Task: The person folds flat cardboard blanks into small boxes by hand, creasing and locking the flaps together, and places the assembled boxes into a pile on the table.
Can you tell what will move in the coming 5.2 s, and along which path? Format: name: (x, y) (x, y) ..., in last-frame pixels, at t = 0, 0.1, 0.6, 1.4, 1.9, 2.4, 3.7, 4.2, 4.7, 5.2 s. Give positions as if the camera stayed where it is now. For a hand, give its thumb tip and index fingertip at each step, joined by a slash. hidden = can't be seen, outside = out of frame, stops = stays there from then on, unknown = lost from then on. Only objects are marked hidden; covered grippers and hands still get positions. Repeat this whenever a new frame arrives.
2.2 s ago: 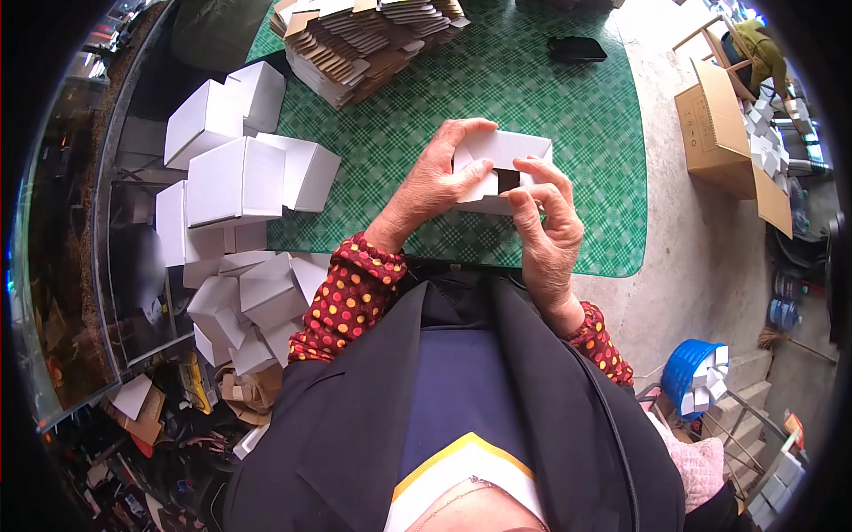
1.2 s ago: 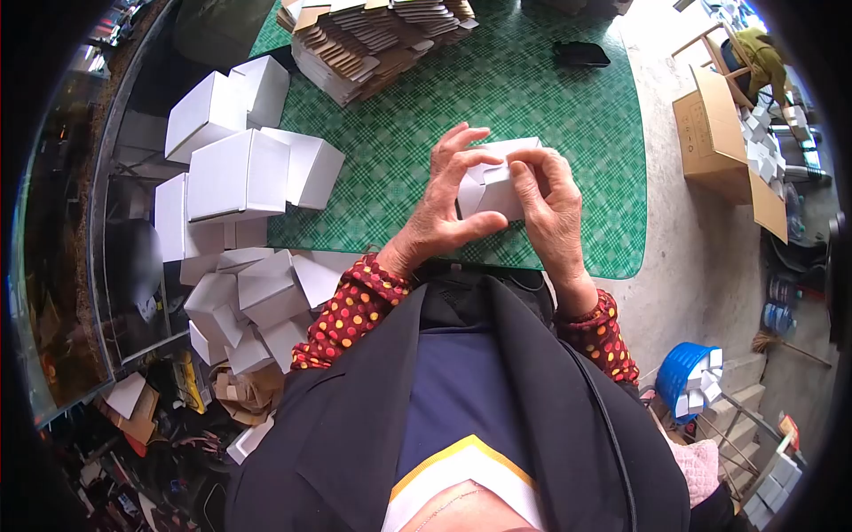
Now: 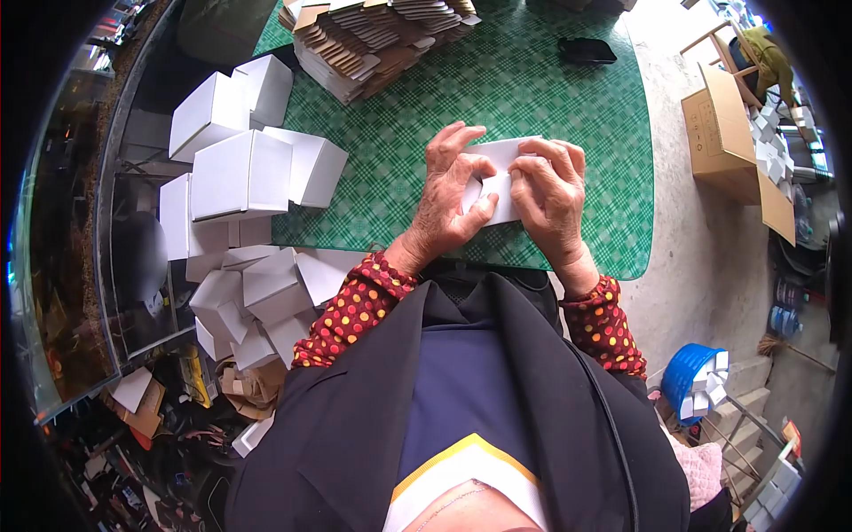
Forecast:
small white cardboard box: (501, 182) (500, 181) (505, 181) (509, 176) (499, 195) (490, 202) (474, 197) (475, 199) (459, 197) (447, 190)
left hand: (494, 201)/(494, 178) (493, 199)/(493, 178) (486, 190)/(497, 166) (524, 214)/(504, 137) (467, 182)/(477, 165) (492, 258)/(455, 155) (497, 238)/(501, 178) (495, 239)/(508, 182) (481, 242)/(485, 185) (462, 237)/(435, 175)
right hand: (517, 179)/(515, 174) (516, 177)/(514, 172) (526, 178)/(519, 155) (557, 177)/(547, 139) (531, 221)/(535, 173) (511, 210)/(534, 160) (507, 240)/(522, 151) (507, 234)/(521, 154) (522, 229)/(513, 146) (547, 155)/(544, 110)

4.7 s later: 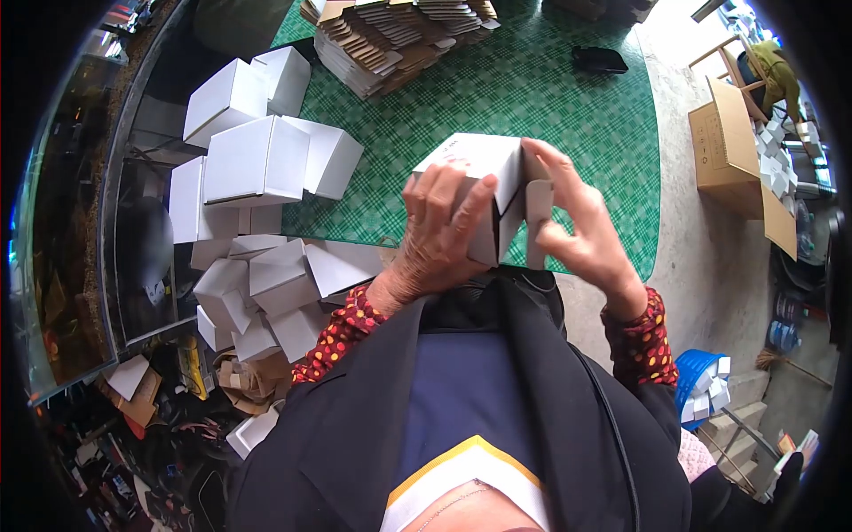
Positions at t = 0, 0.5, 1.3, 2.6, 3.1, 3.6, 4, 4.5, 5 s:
small white cardboard box: (477, 193) (465, 185) (441, 191) (448, 186) (463, 177) (479, 174) stops
left hand: (494, 240)/(505, 181) (476, 234)/(455, 169) (451, 242)/(395, 173) (463, 238)/(405, 152) (488, 236)/(420, 169) (485, 229)/(451, 204) (485, 227)/(450, 202) (481, 228)/(446, 211) (482, 227)/(450, 209)
right hand: (538, 227)/(531, 146) (563, 156)/(563, 113) (514, 141)/(513, 135) (454, 191)/(454, 176) (459, 186)/(462, 180) (484, 203)/(485, 194) (471, 196)/(470, 182) (480, 198)/(480, 188) (469, 177)/(476, 178)

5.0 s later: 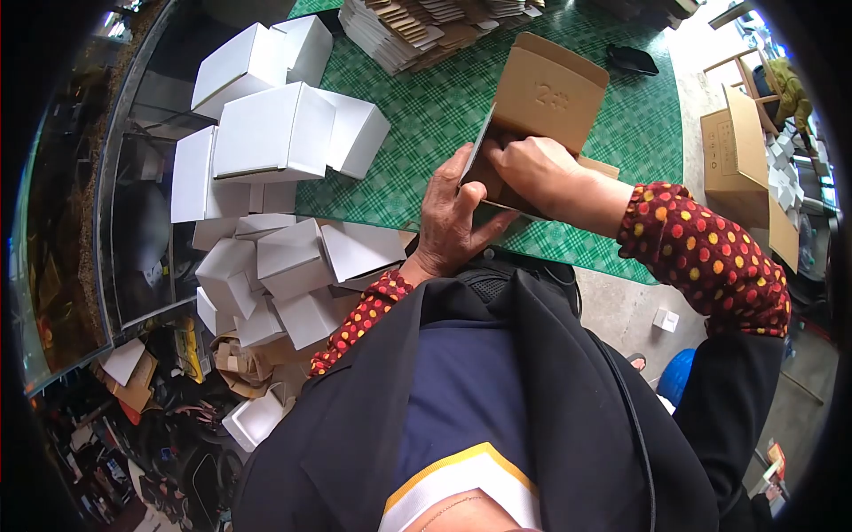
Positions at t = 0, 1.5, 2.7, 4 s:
small white cardboard box: (519, 160) (537, 166) (551, 163) (522, 187)
left hand: (514, 217)/(485, 197) (508, 194)/(496, 139) (539, 218)/(552, 177) (531, 237)/(497, 149)
right hand: (503, 165)/(509, 167) (539, 183)/(520, 172) (575, 153)/(604, 115) (514, 237)/(550, 156)

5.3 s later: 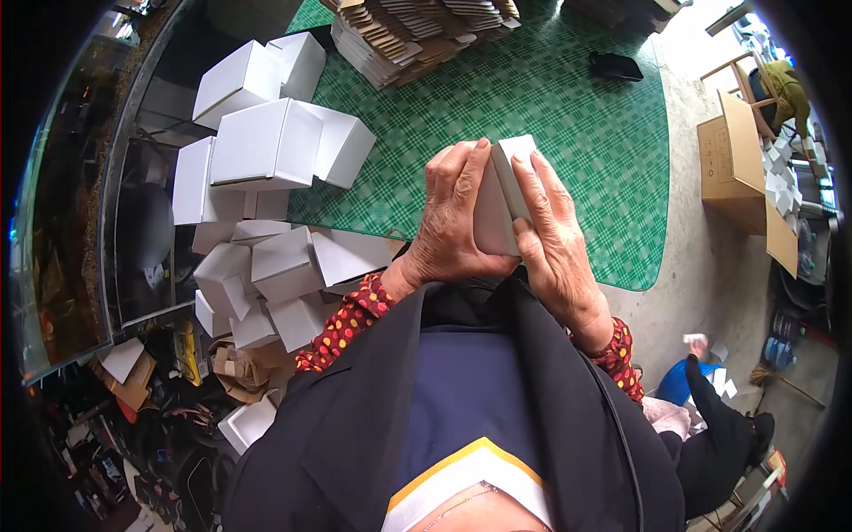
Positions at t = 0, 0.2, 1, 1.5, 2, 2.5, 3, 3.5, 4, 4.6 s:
small white cardboard box: (501, 194) (501, 196) (485, 204) (217, 318) (225, 329) (248, 346) stops
left hand: (519, 246)/(493, 145) (517, 245)/(497, 144) (507, 263)/(485, 157) (212, 348)/(175, 313) (213, 337)/(194, 332) (199, 368)/(203, 349) (191, 377)/(195, 363) (187, 354)/(187, 345) (184, 318)/(180, 307) (311, 204)/(312, 187)
right hand: (514, 230)/(513, 166) (508, 227)/(514, 166) (469, 256)/(491, 169) (506, 210)/(503, 182) unknown

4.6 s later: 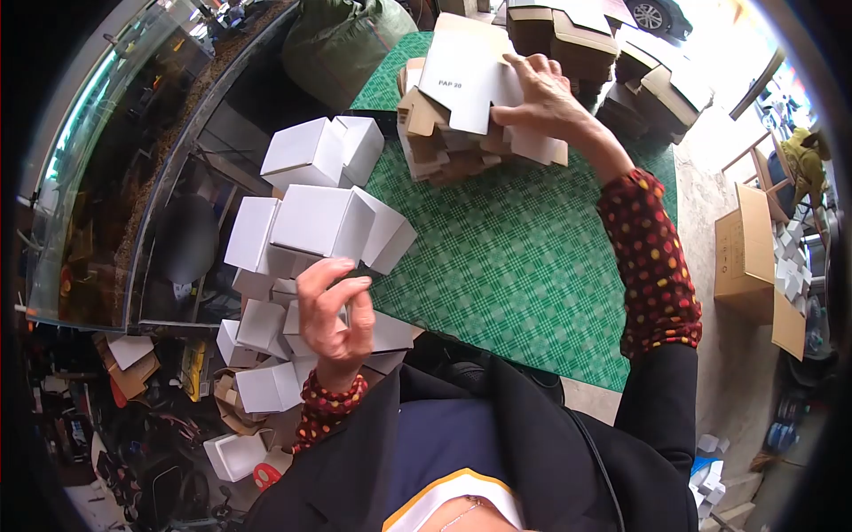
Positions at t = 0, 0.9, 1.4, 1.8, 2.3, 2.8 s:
white cardboard blank printed PAP 20: (473, 80) (569, 279) (550, 283) (543, 279) (533, 267) (529, 263)
left hand: (363, 293)/(368, 281) (539, 357)/(558, 300) (494, 292)/(503, 264) (487, 288)/(499, 268) (485, 292)/(487, 285) (483, 292)/(486, 280)
right hand: (491, 118)/(507, 57) (542, 326)/(577, 265) (549, 337)/(599, 284) (565, 351)/(606, 295) outside/(662, 504) outside

